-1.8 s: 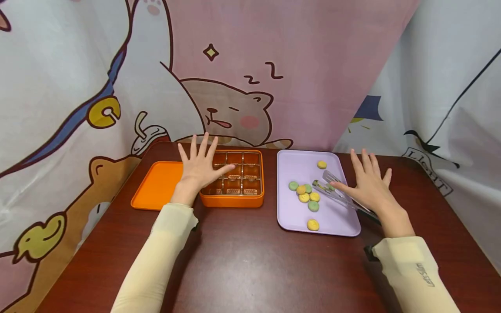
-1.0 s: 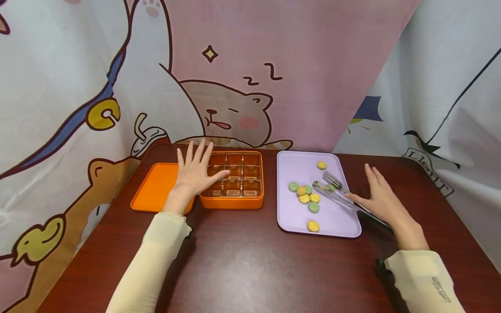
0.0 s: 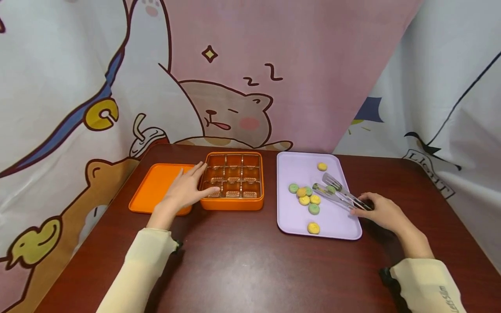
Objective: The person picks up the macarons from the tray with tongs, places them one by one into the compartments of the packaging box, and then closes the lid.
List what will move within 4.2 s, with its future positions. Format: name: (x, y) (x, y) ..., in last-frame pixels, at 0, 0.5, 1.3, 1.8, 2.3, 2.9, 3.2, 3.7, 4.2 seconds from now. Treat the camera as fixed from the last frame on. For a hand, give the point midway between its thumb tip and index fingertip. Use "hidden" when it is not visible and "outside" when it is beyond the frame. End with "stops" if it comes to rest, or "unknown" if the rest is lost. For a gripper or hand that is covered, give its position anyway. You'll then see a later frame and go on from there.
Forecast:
metal tongs: (350, 200) (352, 200) (354, 199) (355, 197) (360, 207) (362, 224) (360, 228) (354, 230) (353, 231)
left hand: (217, 176) (213, 184) (213, 186) stops
right hand: (360, 207) (361, 209) (367, 209) (371, 208) (377, 218) (378, 234) (374, 236) (369, 237) (368, 237)

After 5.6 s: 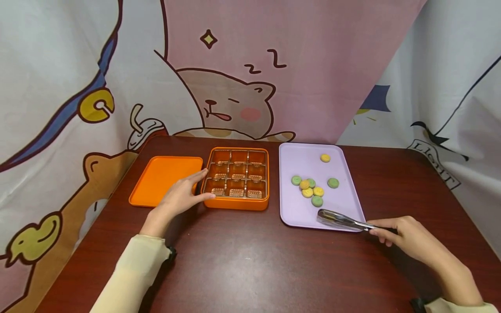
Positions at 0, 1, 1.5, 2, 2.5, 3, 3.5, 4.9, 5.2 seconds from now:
metal tongs: (357, 225) (349, 217) (341, 211) (330, 205) (319, 200) (310, 197) (300, 193) (286, 191) (286, 192)
right hand: (375, 230) (367, 223) (359, 218) (348, 213) (337, 208) (327, 204) (318, 201) (304, 198) (303, 198)

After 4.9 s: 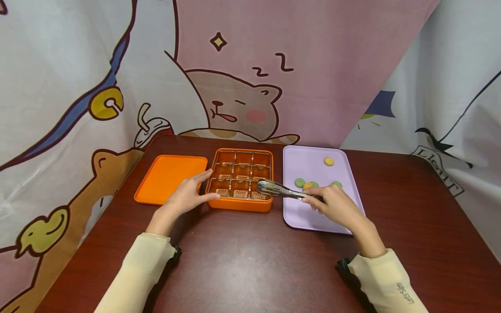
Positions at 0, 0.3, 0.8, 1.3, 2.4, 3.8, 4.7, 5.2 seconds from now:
metal tongs: (290, 193) (290, 193) (290, 193) (290, 195) (302, 201) (348, 212) (360, 218) (361, 220)
right hand: (308, 200) (307, 200) (307, 200) (306, 201) (324, 212) (369, 222) (384, 229) (383, 231)

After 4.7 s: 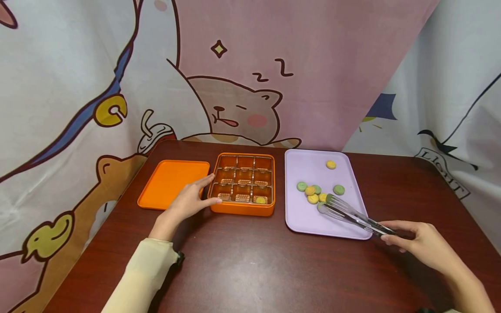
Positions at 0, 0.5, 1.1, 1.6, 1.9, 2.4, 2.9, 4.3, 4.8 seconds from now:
metal tongs: (363, 222) (364, 223) (364, 223) (364, 223) (364, 222) (364, 219) (362, 217) (349, 218) (346, 217)
green macaron: (323, 207) (322, 207) (321, 204) (321, 205) (320, 205) (319, 202) (317, 199) (304, 201) (296, 195)
right hand: (387, 233) (386, 235) (386, 234) (387, 233) (388, 233) (389, 230) (386, 228) (371, 226) (367, 225)

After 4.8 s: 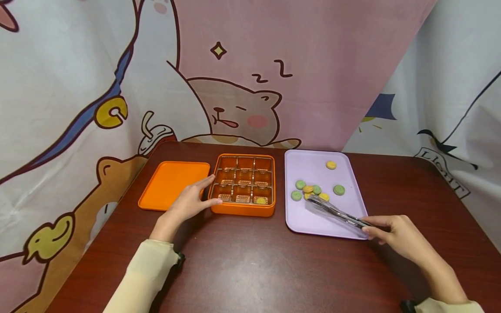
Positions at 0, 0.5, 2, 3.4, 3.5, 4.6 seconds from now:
metal tongs: (346, 217) (337, 209) (330, 199) (302, 191) stops
green macaron: (296, 196) (296, 196) (291, 182) (266, 176) (266, 176) (264, 186)
right hand: (367, 225) (356, 217) (350, 209) (323, 200) stops

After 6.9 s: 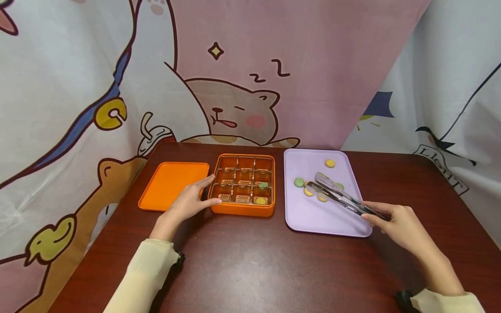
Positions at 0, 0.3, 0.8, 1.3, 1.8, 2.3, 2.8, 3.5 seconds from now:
metal tongs: (348, 200) (350, 202) (357, 208) (359, 214) (358, 215) (359, 215) (358, 214) (356, 211)
right hand: (368, 210) (371, 213) (376, 217) (378, 222) (378, 224) (378, 224) (379, 223) (377, 220)

